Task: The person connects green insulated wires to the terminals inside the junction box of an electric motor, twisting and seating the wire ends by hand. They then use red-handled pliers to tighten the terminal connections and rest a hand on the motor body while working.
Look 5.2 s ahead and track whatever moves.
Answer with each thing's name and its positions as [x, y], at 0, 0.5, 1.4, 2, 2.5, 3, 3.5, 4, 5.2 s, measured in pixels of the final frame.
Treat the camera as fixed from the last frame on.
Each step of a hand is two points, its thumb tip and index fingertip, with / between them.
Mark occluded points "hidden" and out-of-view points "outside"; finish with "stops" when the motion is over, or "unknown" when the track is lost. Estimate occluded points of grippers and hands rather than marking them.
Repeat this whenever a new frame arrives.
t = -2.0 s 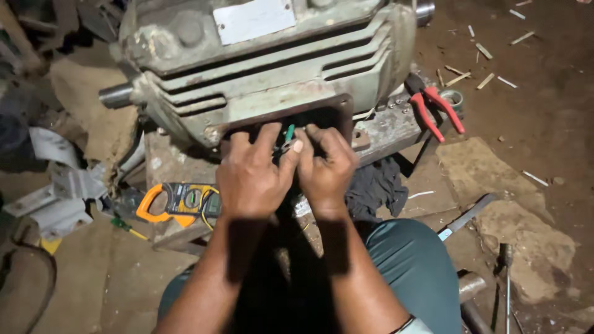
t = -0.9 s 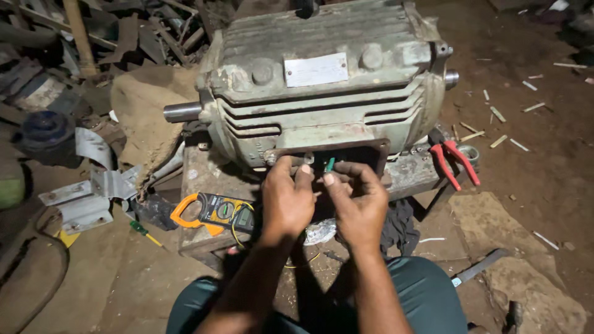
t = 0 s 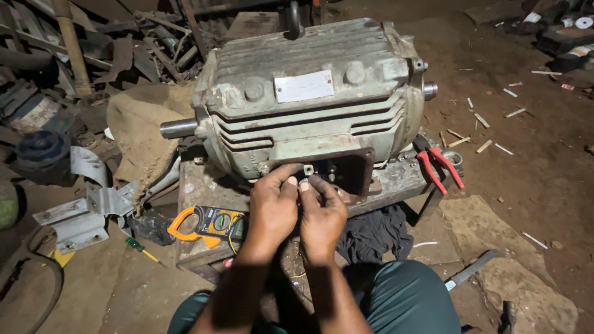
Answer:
left hand: [292, 179]/[299, 166] [291, 182]/[295, 173] [296, 185]/[301, 174] [311, 176]/[315, 180] [318, 170]/[303, 175] [317, 171]/[307, 188] [303, 174]/[297, 184] [302, 196]/[298, 178] [305, 203]/[305, 181]
right hand: [306, 185]/[308, 178] [306, 177]/[308, 173] [310, 186]/[314, 179] [311, 187]/[315, 175] [318, 196]/[319, 181] [317, 197]/[315, 180] [309, 188]/[310, 179] [309, 182]/[312, 175] [316, 178]/[328, 173]

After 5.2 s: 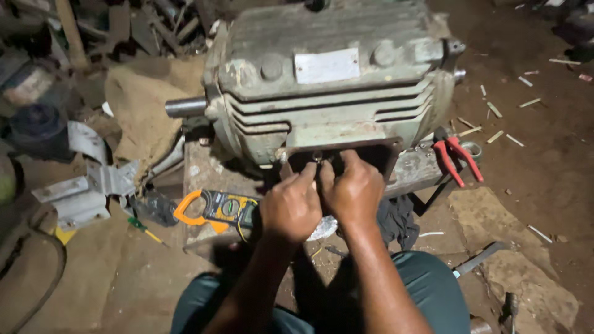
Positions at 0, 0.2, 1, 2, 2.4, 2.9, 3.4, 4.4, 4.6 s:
green insulated wire with ring lug: [317, 156] [315, 155] [319, 161] [330, 163] [325, 166] [310, 167] [306, 166] [305, 164] [301, 169]
left hand: [313, 186]/[314, 163] [314, 194]/[311, 161] [323, 193]/[311, 158] [317, 166]/[322, 159] [315, 166]/[317, 165] [298, 171]/[298, 160] [291, 170]/[294, 156] stops
right hand: [326, 160]/[338, 156] [324, 160]/[335, 159] [338, 161]/[343, 156] [339, 163]/[342, 159] [326, 170]/[333, 162] [308, 174]/[324, 165] [308, 171]/[314, 164] [309, 169]/[312, 167] [303, 176]/[304, 169]

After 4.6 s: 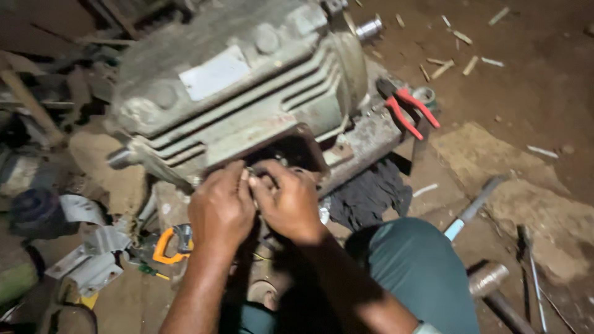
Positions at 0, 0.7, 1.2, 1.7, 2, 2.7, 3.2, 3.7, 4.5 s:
green insulated wire with ring lug: hidden hidden [258, 159] [276, 165] [276, 159] [280, 153] [282, 148] [282, 148] [297, 139]
left hand: [248, 173]/[243, 161] [236, 167]/[228, 158] [246, 164]/[245, 152] [266, 176]/[262, 157] [271, 167]/[263, 160] [294, 136]/[303, 154] [293, 136]/[297, 151] [280, 143]/[280, 152] [274, 139]/[280, 154]
right hand: [254, 177]/[255, 170] [274, 170]/[274, 163] [255, 164]/[258, 149] [274, 166]/[270, 147] [290, 162]/[290, 148] [317, 139]/[321, 133] [320, 134]/[317, 124] [311, 150]/[314, 128] [303, 142]/[309, 128]

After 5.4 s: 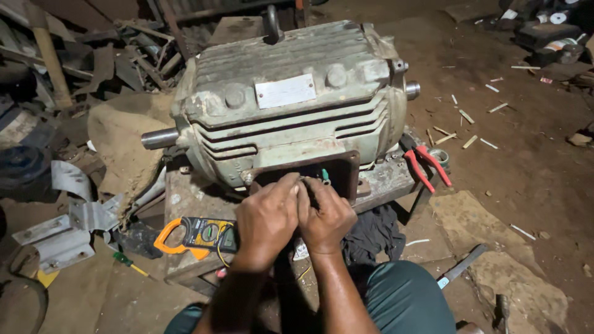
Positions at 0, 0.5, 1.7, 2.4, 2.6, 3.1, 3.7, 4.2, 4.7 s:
green insulated wire with ring lug: [325, 176] [325, 176] hidden [317, 177] [318, 178] hidden hidden [310, 184] [310, 184]
left hand: [292, 187]/[294, 173] [296, 183]/[298, 178] [307, 180]/[294, 188] [308, 175]/[297, 176] [308, 174]/[297, 180] [314, 177]/[301, 187] [307, 182]/[292, 185] [291, 62]/[242, 19] [320, 91]/[279, 51]
right hand: [303, 182]/[307, 178] [305, 184]/[311, 177] [315, 172]/[322, 171] [324, 185]/[325, 172] [323, 181]/[325, 174] [323, 177]/[335, 179] [339, 217]/[344, 209] [396, 173]/[398, 171] [399, 175]/[396, 168]

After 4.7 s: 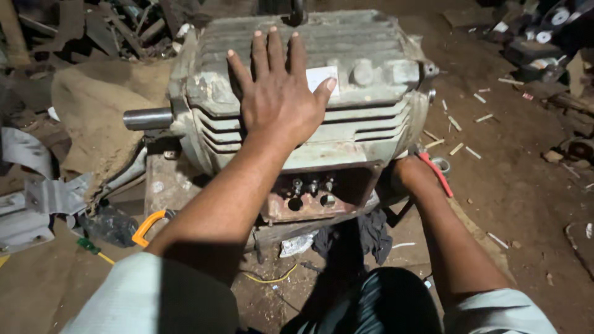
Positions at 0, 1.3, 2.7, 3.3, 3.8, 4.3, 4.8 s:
small metal washer: hidden [402, 176] [335, 180] [334, 179] hidden hidden hidden
left hand: [332, 83]/[291, 33] [329, 82]/[291, 32] [334, 83]/[298, 34] [333, 82]/[297, 33] [333, 82]/[296, 31] [335, 83]/[301, 30] [322, 92]/[300, 35]
right hand: [393, 177]/[390, 170] [395, 201]/[397, 174] [337, 186]/[342, 179] [336, 188]/[341, 180] [332, 177]/[341, 179] [415, 183]/[420, 179] [413, 163]/[417, 165]

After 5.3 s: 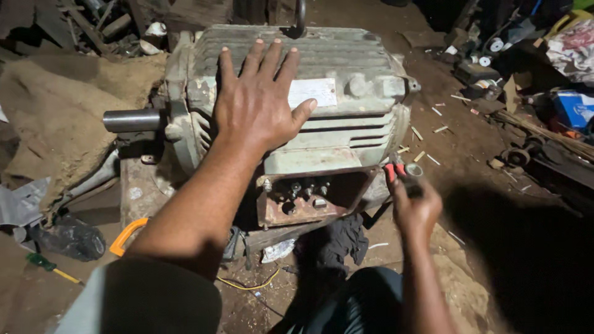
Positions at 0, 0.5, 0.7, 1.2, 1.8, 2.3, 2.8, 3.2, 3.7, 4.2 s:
left hand: [311, 102]/[290, 46] [313, 103]/[292, 48] [315, 103]/[292, 47] [314, 102]/[291, 48] [311, 103]/[290, 49] [308, 102]/[285, 47] [303, 103]/[283, 50] [301, 105]/[277, 52] [301, 105]/[279, 52] [307, 104]/[284, 51]
right hand: [395, 178]/[399, 173] [335, 189]/[341, 181] [330, 189]/[337, 182] [333, 181]/[337, 191] [323, 209]/[335, 186] [322, 209]/[333, 187] [385, 201]/[389, 195] [376, 166]/[383, 169] [389, 167]/[395, 162] [321, 203]/[325, 194]

